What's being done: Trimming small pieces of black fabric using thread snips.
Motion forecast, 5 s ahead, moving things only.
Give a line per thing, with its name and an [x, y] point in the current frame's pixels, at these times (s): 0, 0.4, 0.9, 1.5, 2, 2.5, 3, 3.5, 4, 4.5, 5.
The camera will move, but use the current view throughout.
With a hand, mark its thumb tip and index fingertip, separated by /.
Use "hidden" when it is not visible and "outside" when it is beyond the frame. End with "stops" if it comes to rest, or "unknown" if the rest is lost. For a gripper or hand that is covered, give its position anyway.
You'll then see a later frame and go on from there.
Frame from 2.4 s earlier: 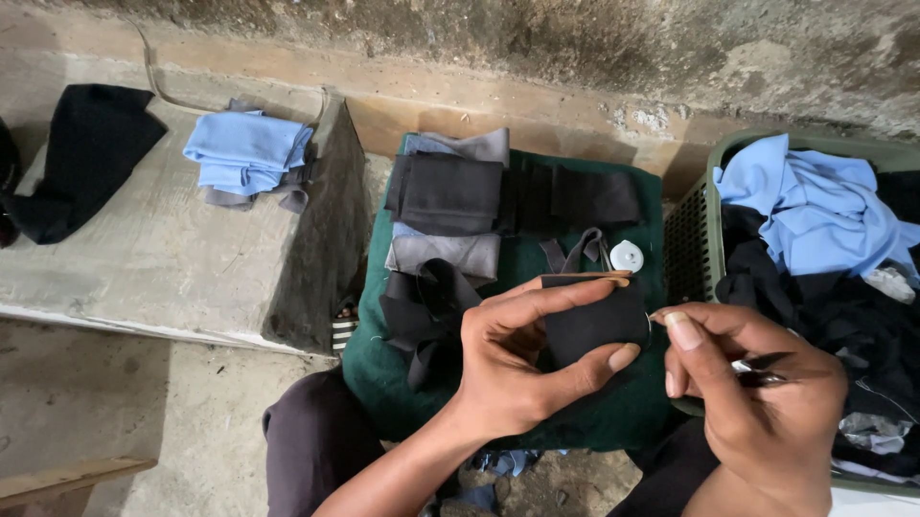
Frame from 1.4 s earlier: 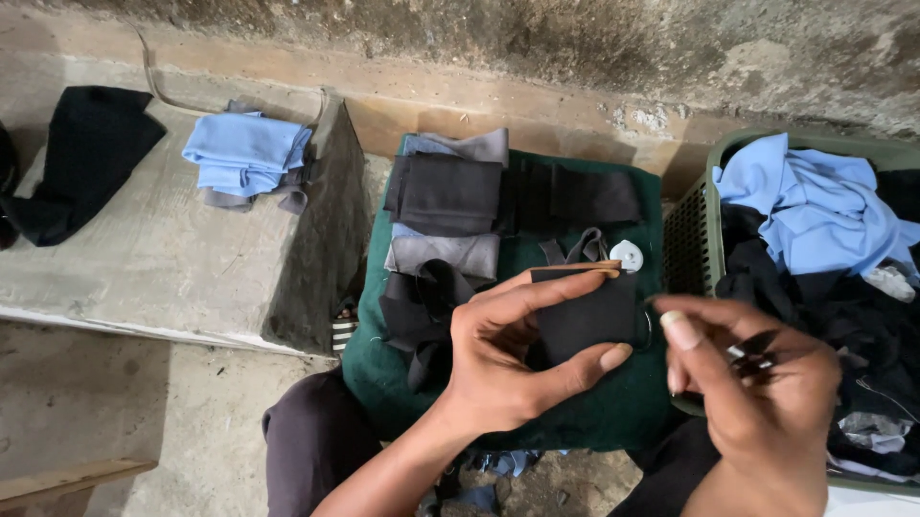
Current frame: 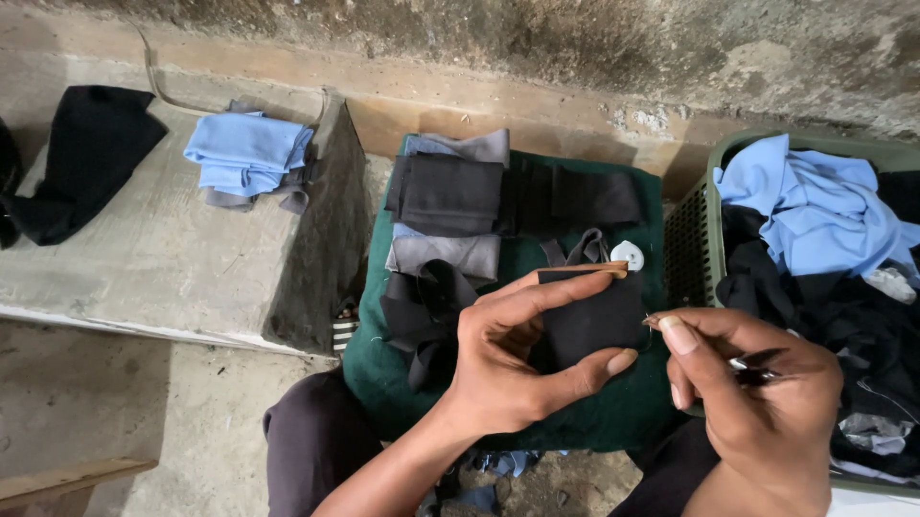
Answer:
metal thread snips: [753, 372] [736, 363] [768, 338] [731, 373] [732, 370] [748, 369] [736, 352] [741, 359] [721, 381] [731, 377] [718, 364]
right hand: [672, 322]/[659, 318] [662, 319]/[652, 332] [679, 295]/[687, 268] [647, 335]/[636, 338] [652, 332]/[641, 332] [669, 321]/[653, 322] [658, 316]/[647, 303] [665, 320]/[646, 309] [641, 345]/[633, 335] [652, 333]/[638, 328] [647, 330]/[639, 316]

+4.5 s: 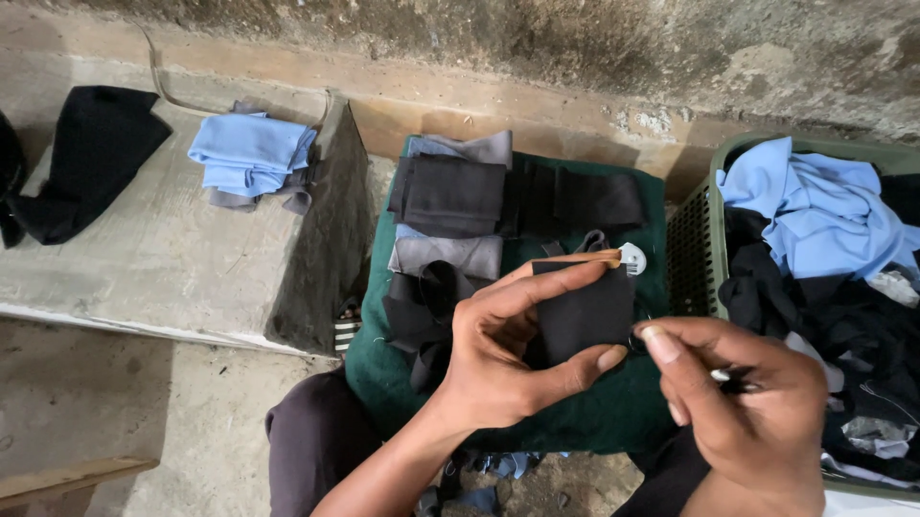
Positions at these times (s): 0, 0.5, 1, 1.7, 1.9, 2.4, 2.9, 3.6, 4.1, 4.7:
small black fabric strip: [586, 312] [590, 318] [593, 320] [555, 297] [545, 296] [559, 306] [566, 310] stops
metal thread snips: [735, 379] [721, 366] [787, 370] [668, 378] [680, 383] [656, 353] [634, 343] [633, 329] [632, 327] [635, 338]
left hand: [615, 359]/[598, 270] [619, 363]/[607, 273] [625, 359]/[614, 273] [586, 336]/[553, 247] [581, 319]/[536, 242] [586, 343]/[543, 260] [596, 346]/[560, 263] stops
right hand: [656, 334]/[642, 329] [650, 331]/[643, 317] [698, 309]/[691, 320] [590, 362]/[593, 339] [602, 349]/[611, 348] [666, 364]/[701, 344] [647, 342]/[657, 408] [643, 340]/[652, 407] [642, 340]/[651, 409] [649, 335]/[633, 386]

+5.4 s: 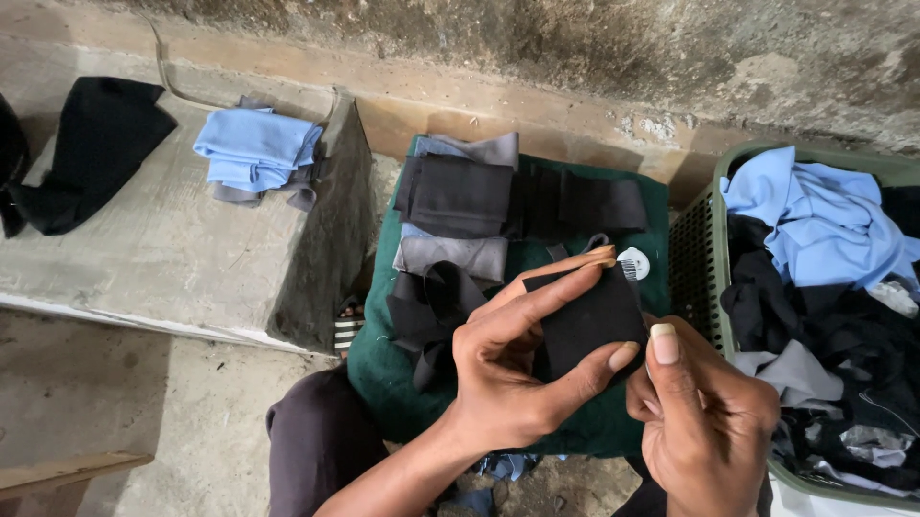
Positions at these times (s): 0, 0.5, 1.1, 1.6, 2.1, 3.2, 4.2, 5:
right hand: [659, 336]/[660, 402] [656, 334]/[656, 402] [658, 333]/[664, 405] [654, 332]/[652, 397] [657, 330]/[655, 393] [654, 330]/[638, 388] [662, 329]/[682, 405] [661, 326]/[668, 400]

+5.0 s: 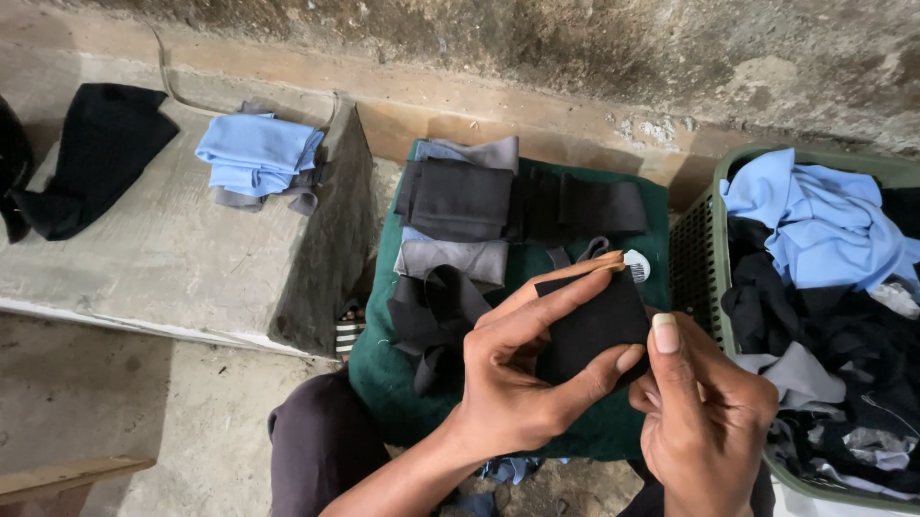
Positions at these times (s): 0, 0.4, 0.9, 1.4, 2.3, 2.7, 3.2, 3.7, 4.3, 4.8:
small black fabric strip: [598, 320] [599, 320] [594, 316] [563, 313] [581, 336] stops
metal thread snips: [650, 325] [650, 324] [665, 334] [663, 351] [640, 336] [638, 334] [638, 331] [638, 328] [641, 336] [643, 327]
left hand: [628, 356]/[605, 272] [629, 356]/[606, 272] [626, 350]/[602, 265] [594, 306]/[565, 251] [601, 317]/[567, 250] [600, 314]/[570, 258] [601, 318]/[571, 262] [604, 319]/[570, 262] [605, 320]/[572, 262] [611, 323]/[580, 262]
right hand: [660, 325]/[667, 399] [658, 323]/[663, 399] [633, 332]/[630, 353] [617, 335]/[629, 378] [652, 326]/[637, 383] [648, 327]/[654, 395] [646, 326]/[656, 397] [648, 328]/[655, 395] [655, 325]/[672, 395] [653, 323]/[665, 394]

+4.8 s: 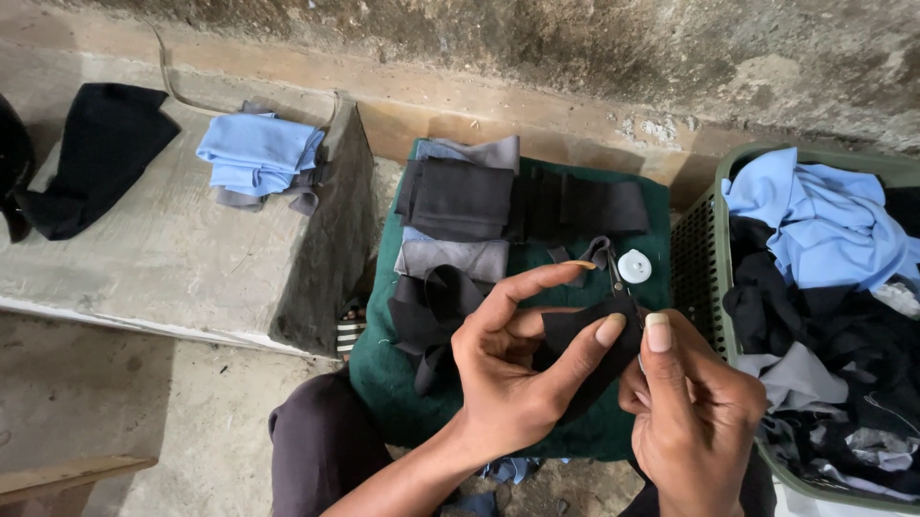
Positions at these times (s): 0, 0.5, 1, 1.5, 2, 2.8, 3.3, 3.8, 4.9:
small black fabric strip: [585, 339] [584, 337] [579, 338] [600, 341] [545, 323] [524, 286] [527, 292] [521, 295] [558, 309]
metal thread snips: [643, 330] [640, 328] [668, 332] [727, 320] [649, 367] [662, 375] hidden hidden hidden
left hand: [610, 327]/[579, 265] [608, 327]/[580, 265] [602, 319]/[572, 256] [623, 338]/[593, 238] [536, 267]/[489, 275] [556, 311]/[499, 207] [575, 327]/[502, 210] [564, 327]/[479, 215] [597, 354]/[537, 231]
right hand: [653, 327]/[665, 398] [651, 324]/[658, 398] [693, 321]/[638, 295] [685, 310]/[658, 315] [569, 372]/[594, 384] [598, 362]/[590, 356] unknown

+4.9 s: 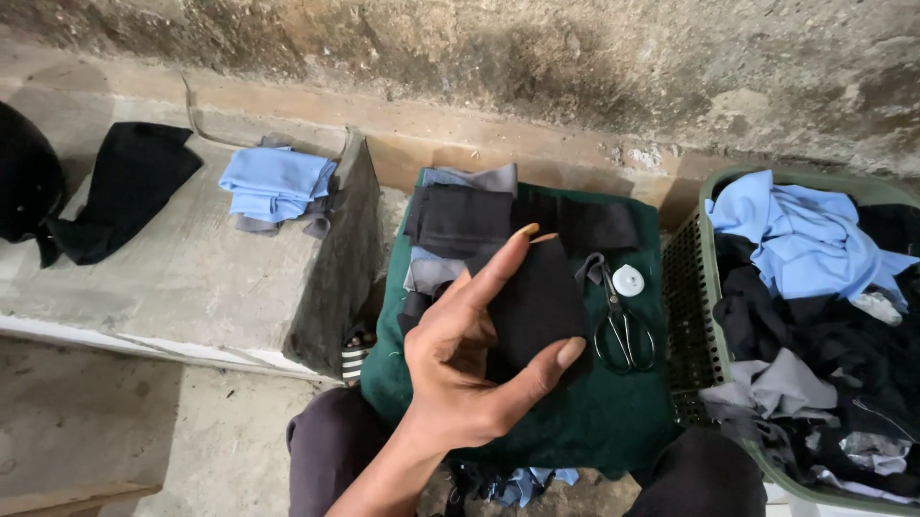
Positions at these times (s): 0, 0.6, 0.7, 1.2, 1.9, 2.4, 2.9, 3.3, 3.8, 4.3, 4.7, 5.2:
small black fabric strip: [538, 302] [565, 328] [565, 329] [569, 328] [573, 329] [578, 332] [580, 331] [568, 324] [570, 324] [567, 321] [567, 319] [553, 312]
metal thread snips: hidden [694, 389] [695, 391] [695, 393] [704, 377] [698, 381] [700, 381] [728, 362] [689, 366] [687, 381] [685, 381] [703, 379]
left hand: [572, 339]/[517, 236] [593, 372]/[566, 263] [591, 372]/[567, 262] [592, 371]/[570, 257] [595, 373]/[577, 261] [598, 372]/[587, 263] [597, 371]/[588, 261] [590, 368]/[578, 257] [592, 368]/[579, 257] [589, 364]/[571, 250] [589, 364]/[571, 251] [582, 357]/[561, 242]
right hand: [899, 471]/[897, 490] [627, 364]/[614, 358] [625, 366]/[613, 361] [629, 361]/[617, 371] [646, 360]/[635, 381] [632, 359]/[623, 364] [635, 355]/[627, 354] [664, 343]/[662, 382] [628, 353]/[619, 346] [619, 361]/[609, 368] [625, 360]/[613, 366] [642, 349]/[635, 381]

